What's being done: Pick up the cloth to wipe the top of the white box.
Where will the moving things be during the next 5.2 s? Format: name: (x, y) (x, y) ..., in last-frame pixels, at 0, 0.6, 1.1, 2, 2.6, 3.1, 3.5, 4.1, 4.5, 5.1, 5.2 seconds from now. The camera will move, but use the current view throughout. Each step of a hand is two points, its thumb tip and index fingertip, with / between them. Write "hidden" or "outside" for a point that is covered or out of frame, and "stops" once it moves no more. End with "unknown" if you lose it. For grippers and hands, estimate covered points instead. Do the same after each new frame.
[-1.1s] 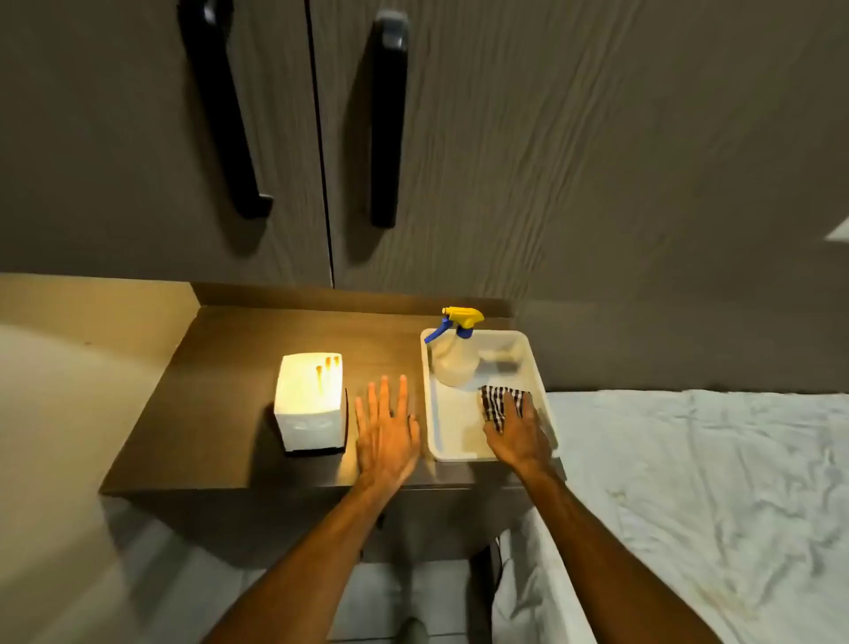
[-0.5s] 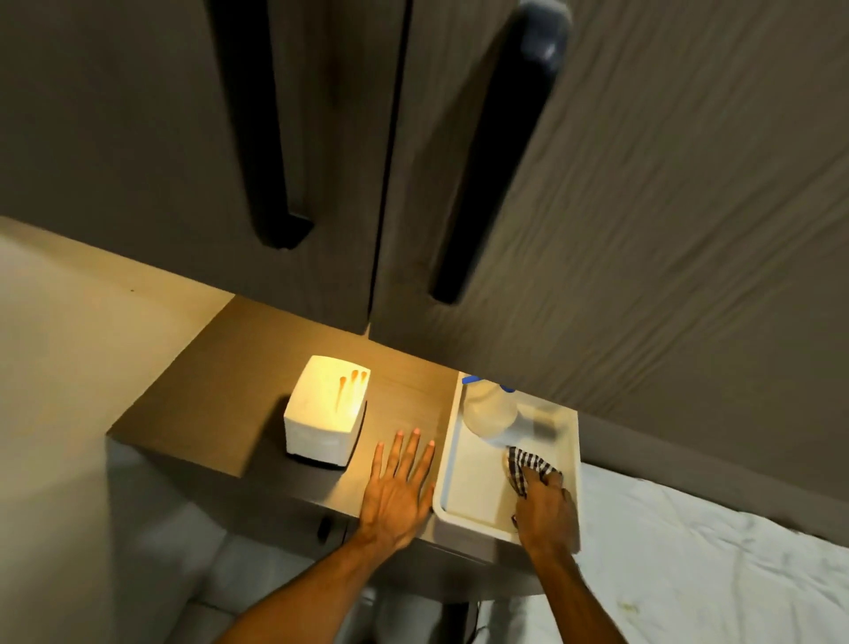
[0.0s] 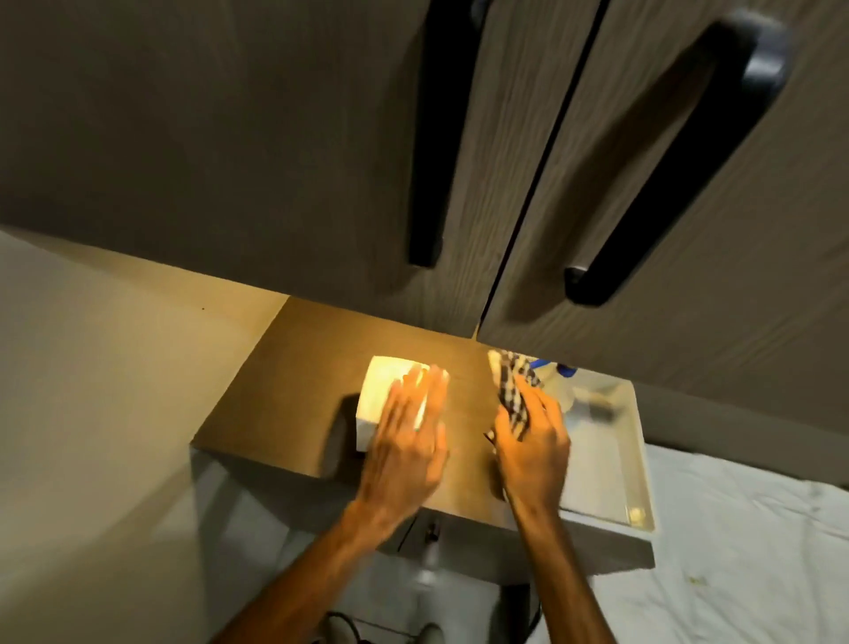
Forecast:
black and white checkered cloth: (512, 389) (397, 369) (395, 371) (395, 388) (396, 367) (397, 368) (399, 387) (401, 359) (400, 376) (410, 352) (414, 351)
left hand: (439, 430)/(439, 377) (375, 385)/(375, 354) (374, 384)/(378, 355) (379, 390)/(375, 349) (374, 386)/(378, 355) (375, 382)/(378, 357) (379, 393)/(377, 352) (377, 382)/(378, 361) (381, 392)/(382, 356) (382, 383)/(383, 357) (380, 383)/(381, 352)
right hand: (505, 412)/(523, 382) (381, 401)/(391, 366) (376, 397)/(390, 363) (370, 417)/(392, 386) (381, 395)/(391, 363) (384, 397)/(393, 366) (381, 420)/(396, 384) (387, 380)/(396, 359) (382, 411)/(397, 375) (392, 377)/(406, 347) (395, 381)/(412, 348)

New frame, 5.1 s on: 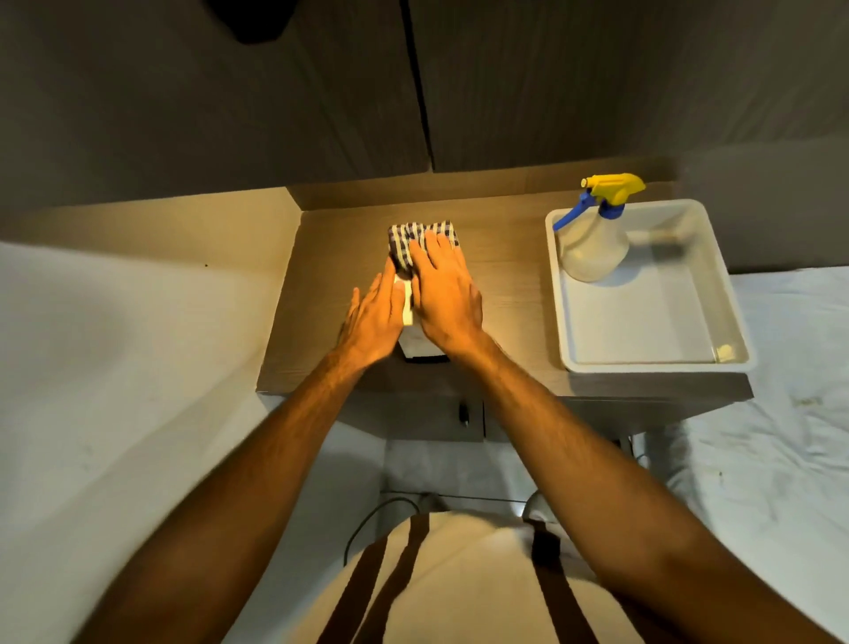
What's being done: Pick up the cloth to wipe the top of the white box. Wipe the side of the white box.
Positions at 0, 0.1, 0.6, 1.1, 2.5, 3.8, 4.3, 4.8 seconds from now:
black and white checkered cloth: (422, 244) (426, 243) (424, 249) (510, 318) (478, 299) (466, 260) (472, 271) (473, 282)
left hand: (403, 287)/(398, 261) (401, 287)/(394, 255) (399, 289)/(396, 263) (421, 269)/(415, 249) (436, 269)/(425, 258) stops
right hand: (410, 277)/(416, 241) (415, 280)/(423, 240) (416, 290)/(420, 251) (525, 327)/(518, 315) (472, 314)/(469, 300) (469, 274)/(460, 268) (469, 285)/(465, 279) (468, 294)/(465, 287)

